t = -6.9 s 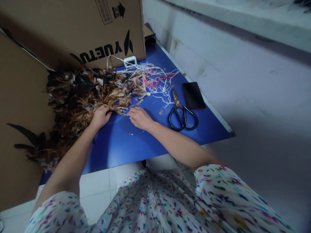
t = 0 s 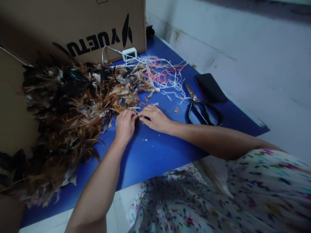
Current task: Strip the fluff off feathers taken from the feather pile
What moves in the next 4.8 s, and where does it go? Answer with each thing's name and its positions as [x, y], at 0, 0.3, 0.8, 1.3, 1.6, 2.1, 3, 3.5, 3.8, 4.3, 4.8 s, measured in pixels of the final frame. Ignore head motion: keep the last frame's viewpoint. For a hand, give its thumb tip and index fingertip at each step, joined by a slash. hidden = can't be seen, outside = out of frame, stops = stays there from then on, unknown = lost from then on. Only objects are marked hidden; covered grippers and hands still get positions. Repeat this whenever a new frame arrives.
brown feather: [137, 115] [136, 111] [139, 101] [137, 107] [137, 113] [138, 114] [139, 113] [139, 114] [139, 115] [137, 111] [144, 102]
left hand: [135, 115]/[136, 118] [129, 112]/[129, 111] [129, 114]/[123, 111] [137, 115]/[138, 114] [139, 115]/[139, 119] [138, 115]/[137, 119] [139, 117]/[138, 121] [137, 117]/[138, 120] [135, 117]/[136, 119] [130, 114]/[132, 118] [132, 116]/[132, 117]
right hand: [141, 118]/[137, 119] [142, 112]/[140, 113] [143, 106]/[143, 104] [141, 109]/[144, 109] [138, 115]/[141, 116] [138, 116]/[142, 114] [138, 116]/[142, 115] [139, 118]/[143, 115] [141, 116]/[143, 114] [143, 109]/[144, 113] [149, 101]/[150, 103]

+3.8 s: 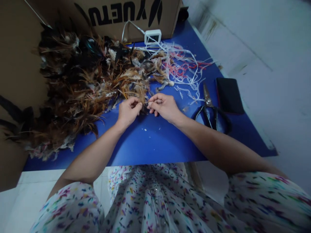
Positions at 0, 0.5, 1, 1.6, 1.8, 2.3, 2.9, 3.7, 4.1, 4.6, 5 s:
brown feather: [144, 103] [144, 99] [153, 90] [146, 101] [145, 101] [144, 107] [145, 107] [151, 103] [151, 102] [144, 100] [143, 99]
left hand: [141, 104]/[141, 106] [136, 100]/[137, 105] [137, 102]/[137, 103] [149, 103]/[148, 101] [148, 101]/[147, 103] [146, 108]/[147, 111] [148, 110]/[144, 116] [148, 107]/[149, 110] [148, 105]/[147, 110] [147, 98]/[143, 105] [147, 98]/[143, 103]
right hand: [146, 104]/[149, 103] [150, 98]/[150, 103] [159, 90]/[160, 93] [145, 102]/[148, 106] [145, 102]/[148, 107] [144, 109]/[145, 108] [146, 109]/[146, 110] [152, 95]/[155, 98] [153, 91]/[156, 97] [164, 99]/[160, 98] [167, 100]/[164, 103]

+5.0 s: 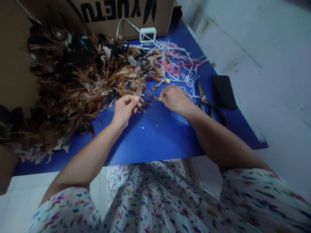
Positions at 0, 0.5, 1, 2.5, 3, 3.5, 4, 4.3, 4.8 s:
slender brown feather: [154, 96] [154, 95] [151, 90] [150, 89] [151, 88] [154, 89] [153, 92] stops
left hand: [143, 95]/[140, 101] [143, 95]/[139, 101] [144, 96]/[142, 101] [145, 98]/[141, 104] [145, 98]/[142, 106] [148, 101]/[144, 107] [148, 102]/[144, 109] [148, 102]/[145, 110] [147, 100]/[143, 107]
right hand: [163, 98]/[160, 101] [163, 97]/[159, 97] [149, 95]/[152, 91] [145, 99]/[148, 98] [145, 99]/[149, 98] [145, 99]/[147, 98] [145, 100]/[146, 98] stops

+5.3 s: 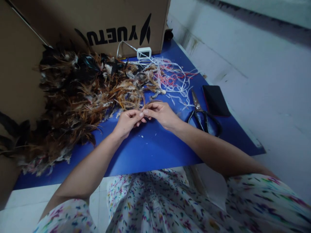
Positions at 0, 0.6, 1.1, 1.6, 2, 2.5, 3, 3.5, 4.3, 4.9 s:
slender brown feather: [149, 104] [150, 104] [138, 102] [132, 100] [132, 100] hidden hidden hidden hidden hidden
thin reddish-brown feather: hidden hidden hidden [145, 113] [146, 106] [147, 100] [145, 103] stops
left hand: [148, 113]/[144, 119] [146, 114]/[144, 119] [141, 108]/[138, 111] [137, 103]/[134, 107] [137, 104]/[134, 108] [143, 109]/[140, 114] [145, 111]/[142, 115] [146, 111]/[143, 117] [147, 112]/[143, 117] [145, 110]/[143, 114]
right hand: [141, 112]/[143, 111] [143, 111]/[143, 111] [147, 102]/[149, 103] [148, 115]/[147, 116] [144, 108]/[147, 109] [145, 107]/[148, 105] [143, 108]/[146, 106] [142, 110]/[145, 108] stops

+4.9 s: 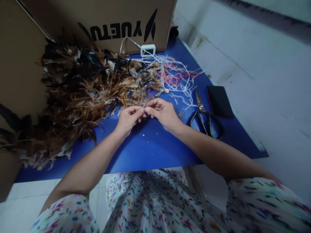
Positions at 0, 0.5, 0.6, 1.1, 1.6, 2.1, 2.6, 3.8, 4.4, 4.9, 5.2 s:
thin reddish-brown feather: [147, 103] [147, 103] [147, 104] [147, 104] [145, 103] [135, 98] [135, 98] hidden hidden hidden hidden
small brown feather: hidden hidden hidden hidden hidden [145, 114] [148, 103] stops
left hand: [147, 108]/[145, 113] [149, 109]/[146, 114] [149, 110]/[147, 114] [150, 111]/[148, 115] [148, 110]/[144, 113] [138, 103]/[136, 106] [139, 103]/[136, 106] [148, 109]/[145, 114] stops
right hand: [143, 109]/[148, 106] [144, 108]/[146, 110] [144, 108]/[146, 111] [145, 107]/[148, 111] [146, 106]/[147, 108] [148, 116]/[148, 114] [152, 107]/[152, 108] [145, 107]/[148, 106] [144, 108]/[148, 108] [143, 109]/[147, 109] [143, 110]/[147, 109]

